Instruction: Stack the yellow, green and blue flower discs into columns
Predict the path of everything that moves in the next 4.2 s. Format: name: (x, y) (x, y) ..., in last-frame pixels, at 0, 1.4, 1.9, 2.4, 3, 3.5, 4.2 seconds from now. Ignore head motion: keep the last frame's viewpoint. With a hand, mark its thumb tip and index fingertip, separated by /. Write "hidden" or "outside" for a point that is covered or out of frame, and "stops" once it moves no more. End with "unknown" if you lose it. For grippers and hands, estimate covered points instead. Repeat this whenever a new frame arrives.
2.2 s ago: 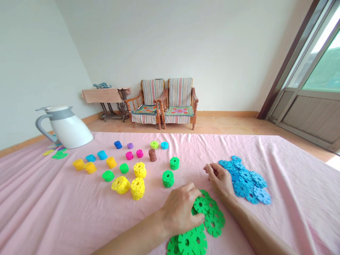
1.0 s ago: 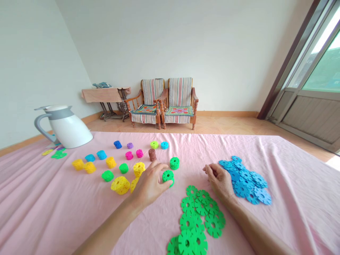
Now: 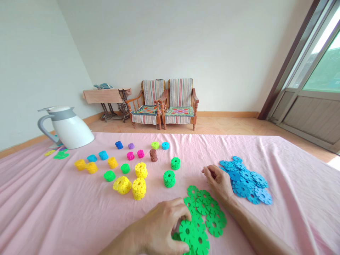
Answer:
green flower disc: (188, 232) (169, 175) stops
green flower disc: hidden hidden (204, 197) (204, 197) (205, 195) (185, 176) (182, 176)
left hand: (183, 254)/(190, 227) (167, 182)/(169, 175) (168, 215)/(170, 220) (168, 216)/(171, 221) (167, 217)/(170, 221) stops
right hand: (204, 168)/(203, 175) (204, 168)/(203, 175) (201, 176)/(202, 184) (212, 203)/(205, 197) (212, 203)/(205, 193) (188, 180)/(186, 173) (204, 194)/(189, 185)

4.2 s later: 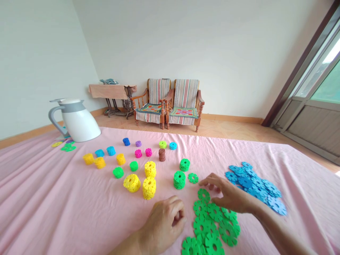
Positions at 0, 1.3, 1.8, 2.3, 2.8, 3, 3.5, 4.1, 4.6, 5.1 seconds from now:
green flower disc: (203, 195) (204, 195) (195, 176) (193, 177) (193, 177) (193, 177) (193, 177) hidden hidden hidden
green flower disc: (215, 211) (215, 211) (215, 211) (215, 211) (215, 211) (213, 218) (206, 194) (194, 175) stops
right hand: (216, 199)/(200, 187) (213, 204)/(201, 194) (196, 180)/(196, 176) (193, 181)/(193, 178) (221, 214)/(208, 204) (231, 230)/(211, 213) (213, 203)/(206, 195) (195, 179)/(195, 175) (197, 180)/(196, 174) (247, 217)/(223, 203)

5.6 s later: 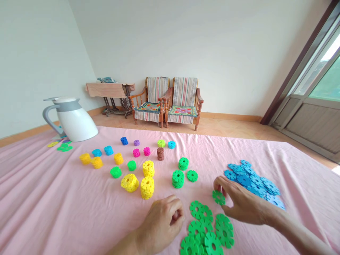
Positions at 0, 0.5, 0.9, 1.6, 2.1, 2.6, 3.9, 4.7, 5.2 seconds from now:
green flower disc: (219, 197) (193, 173) (192, 174) (192, 175) (192, 175) hidden hidden hidden hidden
green flower disc: (225, 234) (225, 234) (225, 234) (225, 234) (218, 223) (194, 173) stops
right hand: (229, 205)/(218, 197) (196, 179)/(196, 172) (194, 179)/(194, 172) (244, 241)/(217, 219) (227, 233)/(214, 218) (197, 177)/(196, 171) (236, 234)/(218, 221) (231, 238)/(214, 218) (226, 234)/(214, 231)

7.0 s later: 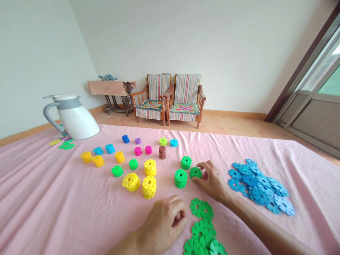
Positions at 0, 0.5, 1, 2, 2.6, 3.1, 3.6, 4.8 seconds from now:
green flower disc: (197, 207) (197, 207) (197, 207) (198, 211) (192, 210) (191, 217) (200, 182) (196, 172)
left hand: (180, 219)/(184, 224) (180, 219)/(192, 223) (180, 218)/(190, 225) (182, 219)/(188, 228) (186, 210)/(184, 218) (188, 208)/(182, 217) (185, 207)/(185, 214) (182, 218)/(190, 229)
right hand: (196, 176)/(197, 169) (211, 213)/(203, 205) (208, 213)/(202, 205) (208, 215)/(202, 208) (198, 217)/(189, 204) (197, 231)/(184, 210) (200, 190)/(197, 178) (223, 223)/(206, 211)

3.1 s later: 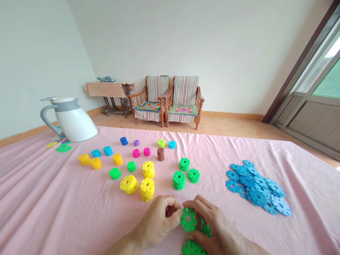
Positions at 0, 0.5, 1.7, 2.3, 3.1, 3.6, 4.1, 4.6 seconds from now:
green flower disc: (189, 219) (198, 183) (194, 174) (194, 174) (194, 174) (194, 174) hidden hidden
green flower disc: (205, 214) (205, 214) (205, 214) (199, 217) (188, 218) (198, 181) (194, 173) (194, 173)
left hand: (186, 210)/(180, 219) (183, 209)/(184, 217) (180, 221)/(188, 231) (184, 223)/(193, 227) (187, 210)/(179, 222) (184, 206)/(183, 217) (183, 212)/(184, 220) (183, 212)/(184, 220)
right hand: (195, 234)/(182, 212) (199, 192)/(195, 180) (221, 224)/(204, 213) (212, 219)/(203, 225) (195, 228)/(181, 210) (198, 191)/(194, 177) (194, 177)/(193, 169) (194, 179)/(193, 162)

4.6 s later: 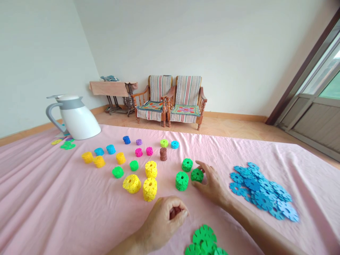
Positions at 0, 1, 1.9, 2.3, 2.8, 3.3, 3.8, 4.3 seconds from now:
green flower disc: (193, 251) (193, 251) (196, 250) (194, 216) (194, 216) (193, 215) (197, 198) (196, 174)
left hand: (186, 213)/(187, 222) (186, 214)/(187, 221) outside/(203, 242) (190, 230)/(197, 205) (191, 221)/(195, 204) (194, 214)/(192, 208) (191, 205)/(189, 206) (191, 207)/(186, 209)
right hand: (196, 180)/(196, 163) (202, 183)/(201, 166) (218, 189)/(212, 178) (209, 209)/(202, 199) (198, 221)/(191, 212) (198, 228)/(186, 206) (198, 206)/(193, 189) (198, 179)/(197, 171)

